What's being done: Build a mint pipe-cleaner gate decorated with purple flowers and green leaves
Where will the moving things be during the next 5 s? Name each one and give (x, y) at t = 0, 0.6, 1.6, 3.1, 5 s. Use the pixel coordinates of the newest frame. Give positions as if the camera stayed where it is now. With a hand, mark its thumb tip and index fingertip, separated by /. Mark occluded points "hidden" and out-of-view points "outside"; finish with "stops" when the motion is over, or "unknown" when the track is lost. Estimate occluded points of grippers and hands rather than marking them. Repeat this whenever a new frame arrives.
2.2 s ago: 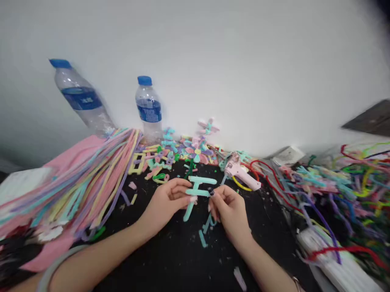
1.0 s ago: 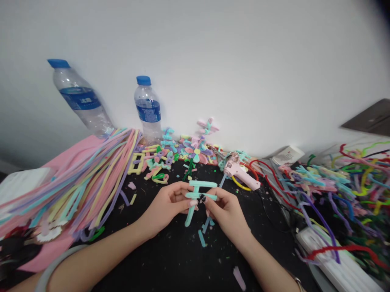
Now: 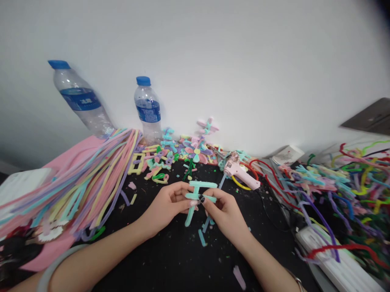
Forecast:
mint F-shaped pipe-cleaner gate piece: (196, 196) (196, 197) (193, 195) (190, 195) (178, 200)
left hand: (199, 201)/(195, 193) (199, 202)/(195, 194) (194, 194)/(193, 194) (191, 195)/(189, 193) (120, 117)/(109, 121)
right hand: (201, 198)/(202, 207) (203, 198)/(202, 209) (204, 195)/(203, 197) (243, 174)/(235, 169) (280, 147)/(276, 162)

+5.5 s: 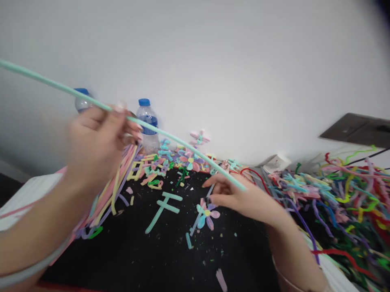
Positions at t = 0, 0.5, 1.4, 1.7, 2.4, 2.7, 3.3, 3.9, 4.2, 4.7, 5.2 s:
mint F-shaped pipe-cleaner gate piece: (164, 205) (164, 205) (164, 205) (164, 205) (164, 205) (164, 205) (164, 205) (164, 205) (164, 205) (155, 201) (154, 208)
long mint pipe cleaner: (137, 122) (198, 193) (197, 203) (199, 201) (201, 196) (199, 199) (199, 193) (179, 199) (175, 201) stops
left hand: (123, 109)/(128, 117) (179, 175)/(176, 184) (187, 214)/(171, 221) (191, 224)/(177, 221) (185, 209)/(178, 214) unknown
right hand: (210, 197)/(205, 190) (201, 191)/(203, 195) (199, 192)/(202, 196) (202, 188)/(205, 195) (204, 188)/(206, 194) (200, 190)/(204, 197) (202, 188)/(209, 194) (181, 193)/(186, 197) (177, 194)/(183, 196) stops

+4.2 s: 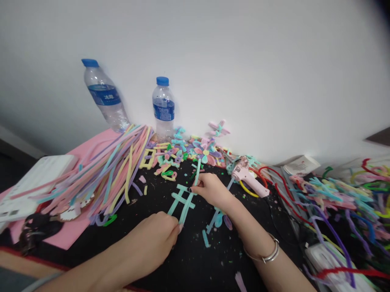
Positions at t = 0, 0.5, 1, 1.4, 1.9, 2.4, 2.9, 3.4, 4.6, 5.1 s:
mint F-shaped pipe-cleaner gate piece: (178, 198) (178, 198) (175, 206) (177, 204) (178, 199) (179, 199) (179, 199) (180, 197) (214, 185) (214, 186)
long mint pipe cleaner: (191, 195) (191, 196) (192, 196) (192, 197) (192, 196) (192, 197) (210, 181) (209, 183) (212, 179) (211, 178)
left hand: (180, 224)/(172, 249) (174, 195)/(181, 197) (180, 201)/(187, 205) (180, 206)/(188, 205) (177, 195)/(179, 197) (178, 196)/(180, 197) (172, 226)/(157, 226) (174, 220)/(169, 228) (204, 210)/(197, 213) (199, 211)/(202, 212)
right hand: (192, 188)/(199, 191) (193, 188)/(199, 190) (193, 188)/(199, 190) (193, 189)/(198, 191) (193, 190)/(198, 191) (193, 190)/(198, 191) (214, 170)/(217, 167) (212, 179)/(212, 184) (208, 195)/(215, 206) (208, 195)/(215, 208)

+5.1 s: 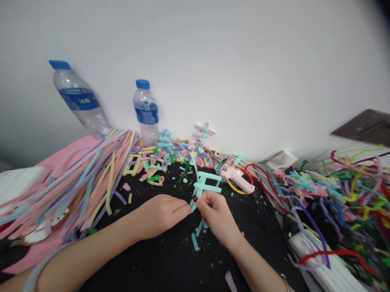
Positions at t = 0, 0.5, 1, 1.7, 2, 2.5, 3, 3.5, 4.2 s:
mint F-shaped pipe-cleaner gate piece: (201, 187) (203, 188) (201, 189) (202, 187) (202, 185) (171, 170) (169, 169) (175, 177) (178, 186)
long mint pipe cleaner: (197, 179) (198, 181) (197, 180) (198, 180) (198, 179) (197, 182) (198, 181) (197, 175) (188, 176)
left hand: (186, 214)/(190, 214) (189, 210)/(187, 209) (190, 211)/(186, 216) (190, 211)/(191, 212) (189, 210)/(188, 209) (173, 173)/(174, 176) (171, 169)/(171, 169) (179, 176)/(178, 178) (188, 197)/(187, 185)
right hand: (194, 197)/(202, 209) (193, 198)/(201, 213) (193, 198)/(201, 212) (196, 195)/(204, 211) (198, 194)/(204, 209) (198, 192)/(193, 193) (202, 180)/(202, 184) (197, 172)/(197, 168) (188, 178)/(193, 177)

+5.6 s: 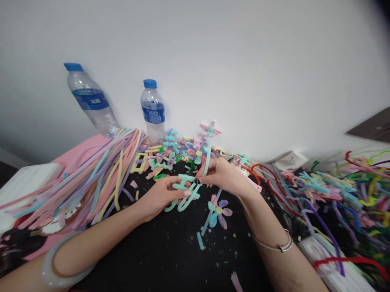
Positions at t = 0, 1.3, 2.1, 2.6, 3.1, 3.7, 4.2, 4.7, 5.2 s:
long mint pipe cleaner: (199, 183) (194, 186) (205, 174) (209, 176) (216, 200) (218, 199) (225, 211) (229, 213) (225, 204)
left hand: (192, 191)/(190, 186) (191, 184)/(194, 184) (176, 174)/(180, 168) (185, 190)/(193, 184) (189, 201)/(195, 197) (188, 195)/(188, 200) (196, 209)/(203, 211) (199, 210)/(202, 224) (195, 199)/(197, 208)
right hand: (199, 181)/(198, 180) (197, 179)/(197, 182) (211, 169)/(213, 175) (209, 175)/(210, 174) (215, 194)/(219, 201) (216, 194)/(218, 201) (204, 207)/(203, 208) (203, 209)/(205, 216) (213, 199)/(216, 207)

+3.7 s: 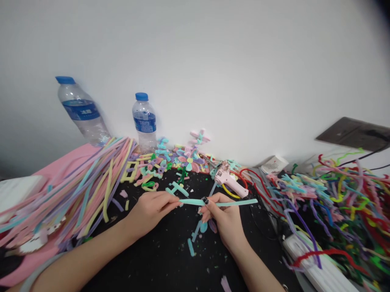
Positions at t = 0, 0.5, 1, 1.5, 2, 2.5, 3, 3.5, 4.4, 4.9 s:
long mint pipe cleaner: (207, 203) (213, 214) (217, 216) (213, 208) (211, 205) (209, 209) (209, 208) (208, 207) (190, 235) (191, 244)
left hand: (178, 201)/(178, 206) (185, 214)/(192, 217) (188, 215)/(191, 229) (185, 204)/(186, 213) (178, 197)/(181, 200) (179, 198)/(169, 211) (181, 206)/(177, 214) (178, 193)/(172, 205) (180, 193)/(182, 186) (185, 201)/(188, 192)
right hand: (205, 198)/(207, 205) (193, 212)/(192, 213) (192, 213)/(195, 220) (201, 203)/(205, 211) (206, 200)/(209, 209) (200, 205)/(206, 215) (202, 203)/(208, 213) (204, 201)/(208, 212) (194, 219)/(185, 212) (201, 209)/(199, 215)

